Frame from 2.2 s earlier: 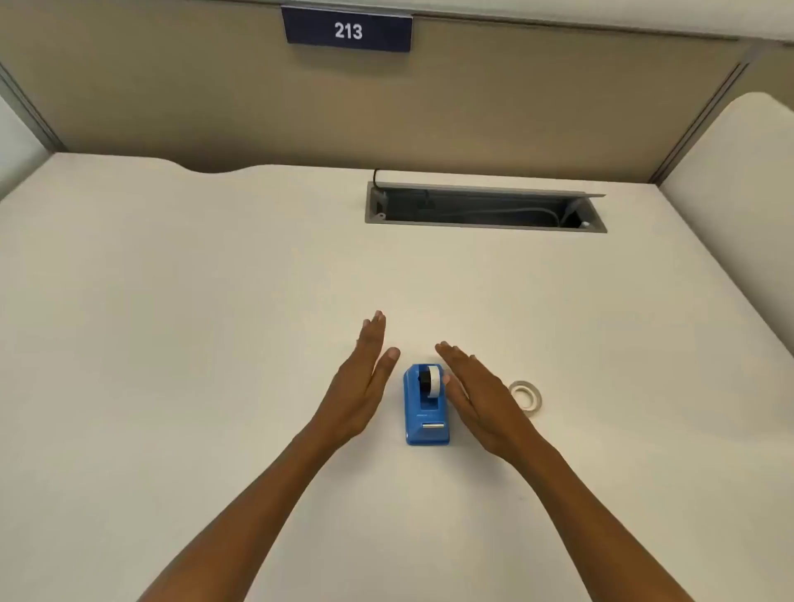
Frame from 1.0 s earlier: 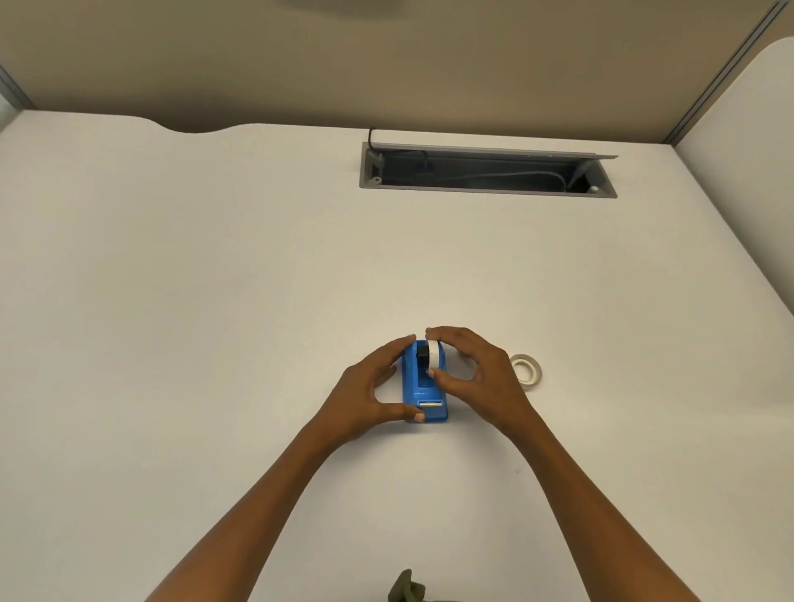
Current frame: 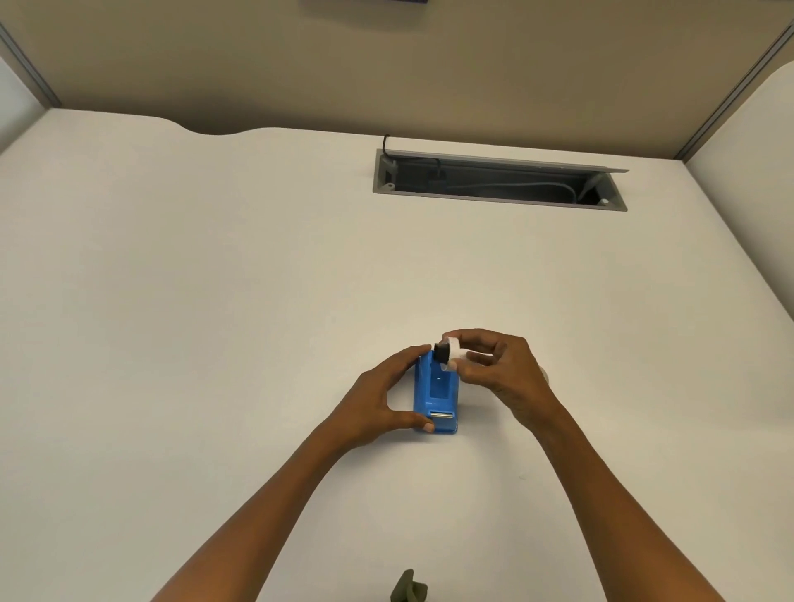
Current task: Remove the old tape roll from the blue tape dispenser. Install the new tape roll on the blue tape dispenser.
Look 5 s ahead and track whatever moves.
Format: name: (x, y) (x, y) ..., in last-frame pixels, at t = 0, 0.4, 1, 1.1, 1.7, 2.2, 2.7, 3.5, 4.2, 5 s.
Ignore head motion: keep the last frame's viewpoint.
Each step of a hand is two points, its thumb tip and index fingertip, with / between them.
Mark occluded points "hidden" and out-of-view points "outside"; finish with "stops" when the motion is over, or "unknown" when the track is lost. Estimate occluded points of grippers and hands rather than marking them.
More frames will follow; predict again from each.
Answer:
small white used tape roll: (454, 351) (451, 345) (449, 341) (450, 341) (455, 341) (457, 307) (438, 303) stops
black tape spindle: (442, 353) (439, 345) (437, 341) (437, 341) (442, 342) (427, 338) (418, 335) (433, 350) (454, 364) (447, 370)
full clear tape roll: (543, 375) (543, 375) (543, 375) (543, 375) (543, 375) (543, 375) (543, 375) (504, 370) (469, 366) (457, 374)
left hand: (438, 424)/(432, 345) (443, 420)/(432, 338) (440, 348)/(441, 326) (440, 347)/(441, 327) (433, 342)/(439, 325) (424, 341)/(421, 320) (416, 339)/(413, 321) (430, 354)/(429, 336) (448, 370)/(450, 346) (444, 380)/(450, 357)
right hand: (448, 365)/(445, 339) (445, 359)/(442, 330) (452, 341)/(444, 327) (449, 342)/(445, 327) (452, 353)/(450, 322) (448, 316)/(454, 288) (433, 315)/(441, 291) (545, 412)/(500, 376) (464, 390)/(460, 337) (456, 399)/(454, 350)

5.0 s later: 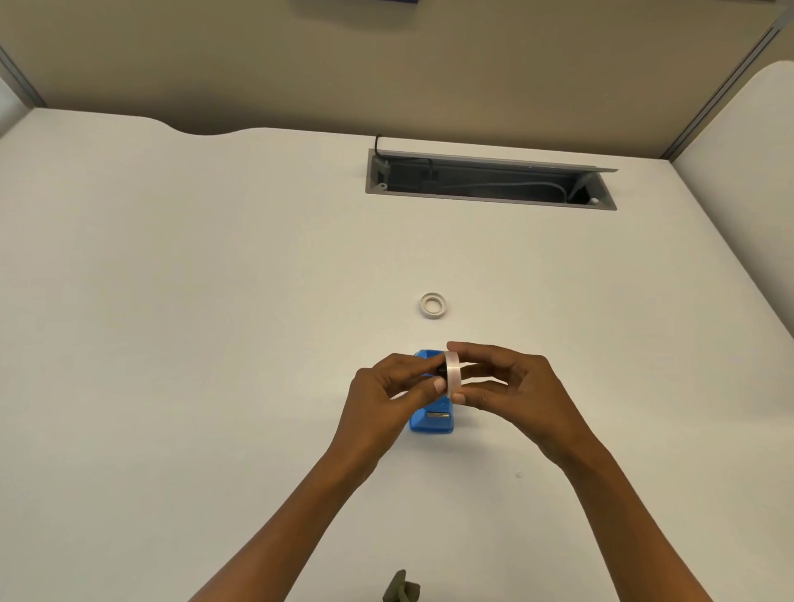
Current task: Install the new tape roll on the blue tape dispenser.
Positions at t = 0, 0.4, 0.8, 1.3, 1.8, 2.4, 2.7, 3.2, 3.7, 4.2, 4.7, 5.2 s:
full clear tape roll: (453, 374) (449, 372) (446, 359) (439, 366) stops
left hand: (440, 380)/(446, 356) (437, 377)/(432, 346) (422, 386)/(408, 343) (437, 402)/(421, 350) (438, 394)/(428, 341) (439, 377)/(437, 346) (439, 376)/(436, 340) (438, 373)/(437, 347) (432, 367)/(438, 345) (426, 366)/(431, 346) (440, 387)/(430, 346) (440, 385)/(432, 345)
right hand: (452, 399)/(449, 349) (443, 393)/(446, 348) (440, 375)/(445, 333) (434, 380)/(438, 345) (434, 376)/(442, 330) (460, 370)/(441, 361) (453, 374)/(439, 349) (443, 375)/(438, 346) (449, 373)/(444, 358) (440, 388)/(443, 350) (439, 375)/(439, 346) (443, 379)/(439, 356)

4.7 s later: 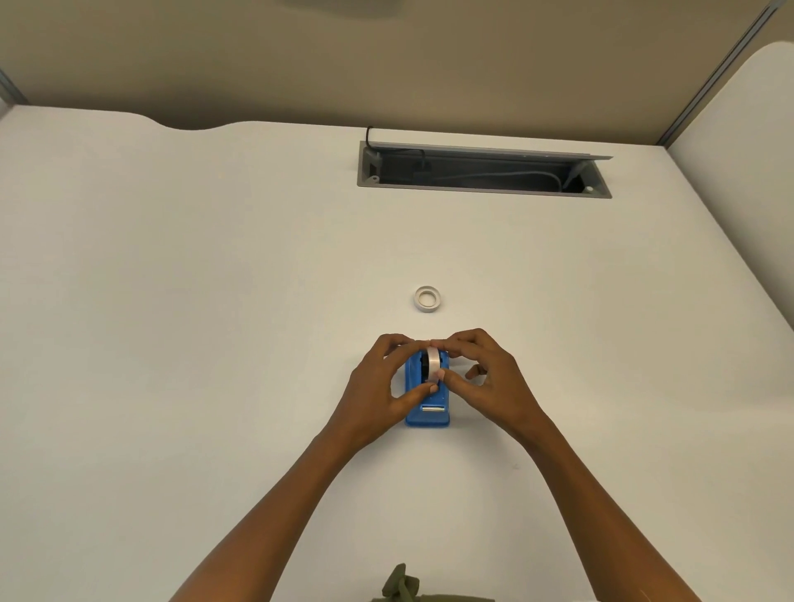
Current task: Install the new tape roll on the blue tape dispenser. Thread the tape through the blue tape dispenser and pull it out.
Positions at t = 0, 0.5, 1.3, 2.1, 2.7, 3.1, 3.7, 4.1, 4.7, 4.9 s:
right hand: (434, 369)/(433, 340) (438, 372)/(433, 350) (431, 369)/(434, 341) (443, 371)/(439, 350) (439, 370)/(433, 344) (433, 367)/(435, 340) (433, 372)/(432, 356) (434, 372)/(434, 344) (437, 367)/(434, 338) (440, 370)/(435, 354)

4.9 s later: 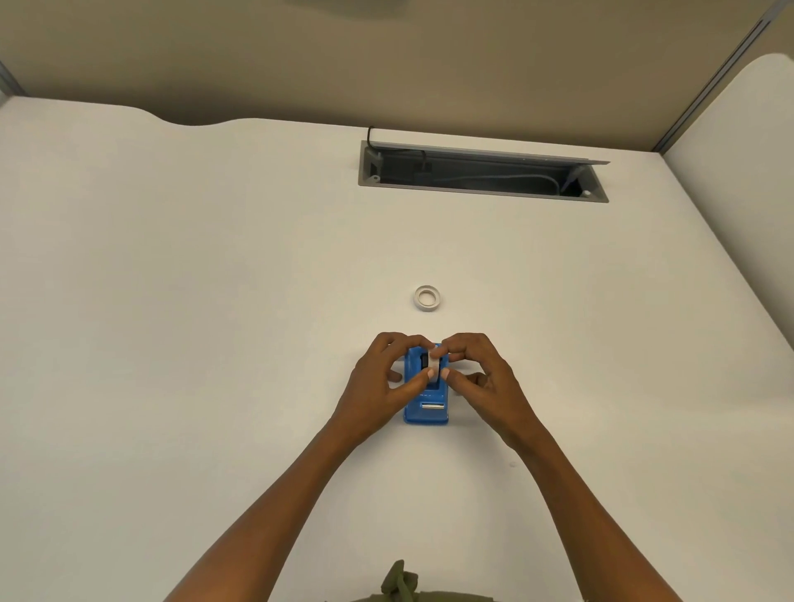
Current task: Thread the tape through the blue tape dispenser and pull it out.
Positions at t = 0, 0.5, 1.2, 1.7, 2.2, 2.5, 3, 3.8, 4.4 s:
right hand: (440, 368)/(436, 352) (444, 366)/(434, 344) (444, 366)/(438, 346) (438, 366)/(435, 341) (437, 365)/(436, 335) (433, 368)/(434, 348) (432, 364)/(433, 344) (433, 351)/(436, 345) (433, 353)/(433, 350)

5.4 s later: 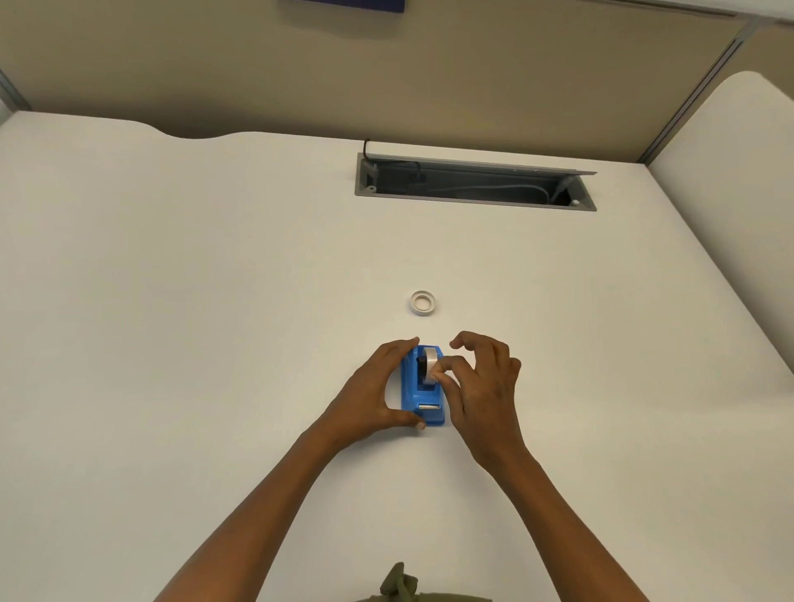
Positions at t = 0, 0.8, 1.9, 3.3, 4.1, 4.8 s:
left hand: (429, 423)/(419, 338) (430, 423)/(417, 342) (437, 418)/(417, 342) (406, 367)/(430, 346) (436, 417)/(422, 337) (426, 423)/(417, 343)
right hand: (447, 371)/(441, 372) (445, 395)/(446, 393) (461, 403)/(451, 382) (439, 387)/(438, 379) (437, 401)/(436, 389) (441, 404)/(440, 393)

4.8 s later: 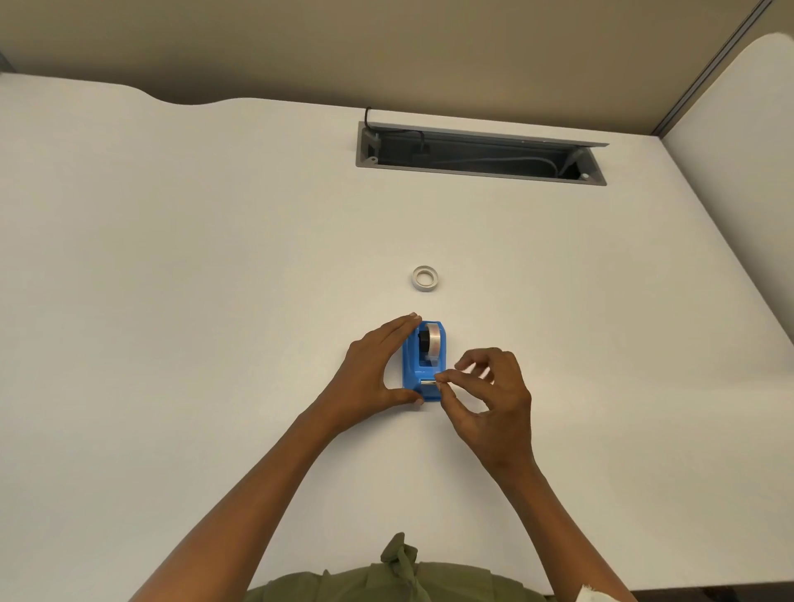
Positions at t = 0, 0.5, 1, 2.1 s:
right hand: (443, 379)/(442, 368) (438, 381)/(433, 387) stops

